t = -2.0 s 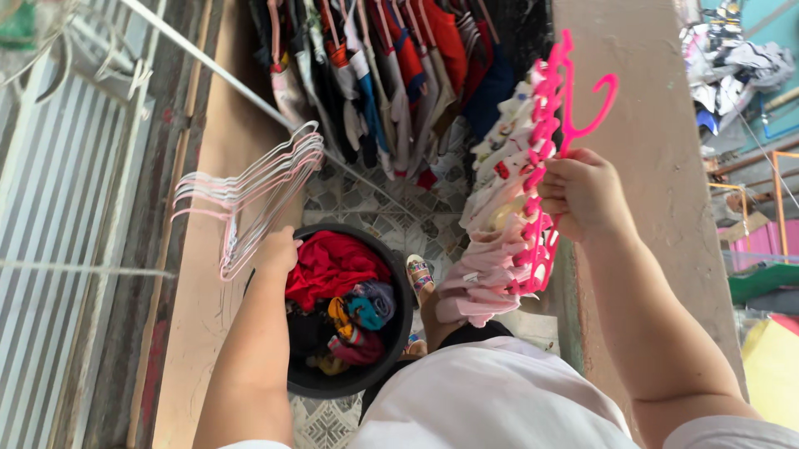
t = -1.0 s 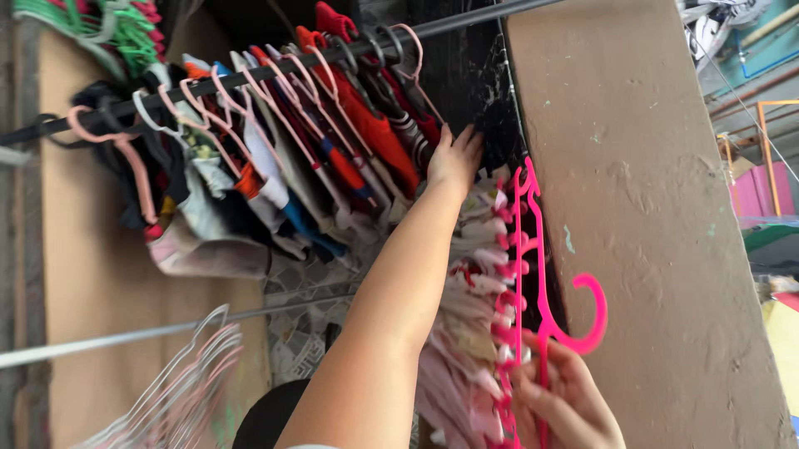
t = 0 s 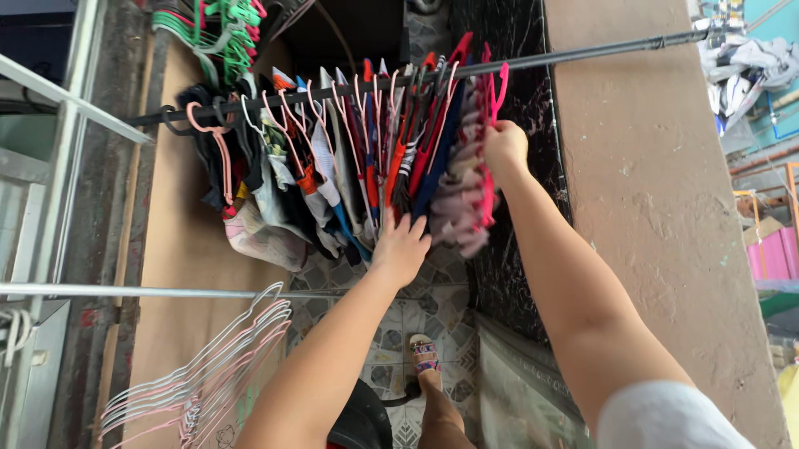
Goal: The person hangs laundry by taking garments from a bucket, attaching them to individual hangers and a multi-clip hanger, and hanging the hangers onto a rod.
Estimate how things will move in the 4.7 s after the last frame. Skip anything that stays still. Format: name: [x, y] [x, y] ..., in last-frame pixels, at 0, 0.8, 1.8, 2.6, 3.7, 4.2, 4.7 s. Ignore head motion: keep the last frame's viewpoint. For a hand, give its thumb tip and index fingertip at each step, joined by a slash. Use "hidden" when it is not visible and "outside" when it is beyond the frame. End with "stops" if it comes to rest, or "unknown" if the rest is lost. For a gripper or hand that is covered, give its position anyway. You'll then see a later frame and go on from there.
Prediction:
pink clip hanger loaded with small pale garments: [481, 156] [459, 137] [486, 149] stops
empty pink multi-clip hanger: [253, 27] [253, 27] [253, 27] [276, 94] outside [224, 234] outside
bunch of colorful clothes on hangers: [387, 156] [371, 215] stops
left hand: [417, 252]/[425, 236] [323, 347]/[318, 309] [264, 373]/[249, 341] [251, 126]/[221, 76] [230, 81]/[213, 88] [119, 416]/[131, 400] outside
right hand: [488, 128]/[485, 129] [457, 165]/[472, 145] [298, 139]/[294, 129] [254, 94]/[259, 81] outside [260, 175]/[195, 170] outside

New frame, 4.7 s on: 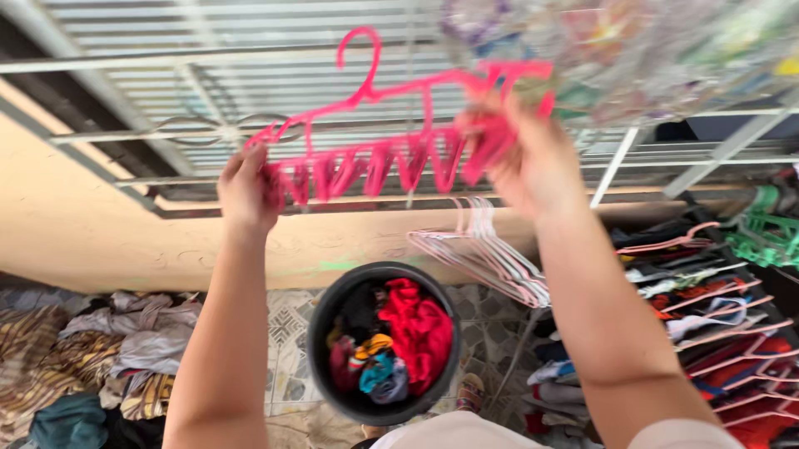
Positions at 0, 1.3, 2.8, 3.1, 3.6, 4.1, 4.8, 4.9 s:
empty pink multi-clip hanger: [393, 131] hidden hidden hidden hidden [333, 185] stops
black laundry bucket: [383, 343] [397, 324] [365, 356] [370, 346] [381, 344] [379, 350] [360, 375] [360, 375]
leopard-print underwear: hidden hidden [323, 318] [323, 318] [344, 329] [310, 325] [228, 397] [282, 374]
red garment: [418, 331] [418, 331] [371, 395] [363, 380] [367, 370] [388, 375] stops
left hand: [261, 152]/[264, 156] [351, 374]/[337, 348] [341, 402]/[344, 362] [332, 393]/[317, 341] [338, 353]/[318, 309] [344, 332]/[342, 282] [318, 295]/[332, 279] [339, 287]/[330, 293]
right hand: [521, 100]/[481, 102] [454, 341]/[459, 323] [395, 332]/[396, 330] [414, 344]/[416, 346] [369, 316]/[372, 315] [386, 306]/[386, 301] [414, 287]/[418, 286] [416, 269]/[435, 281]

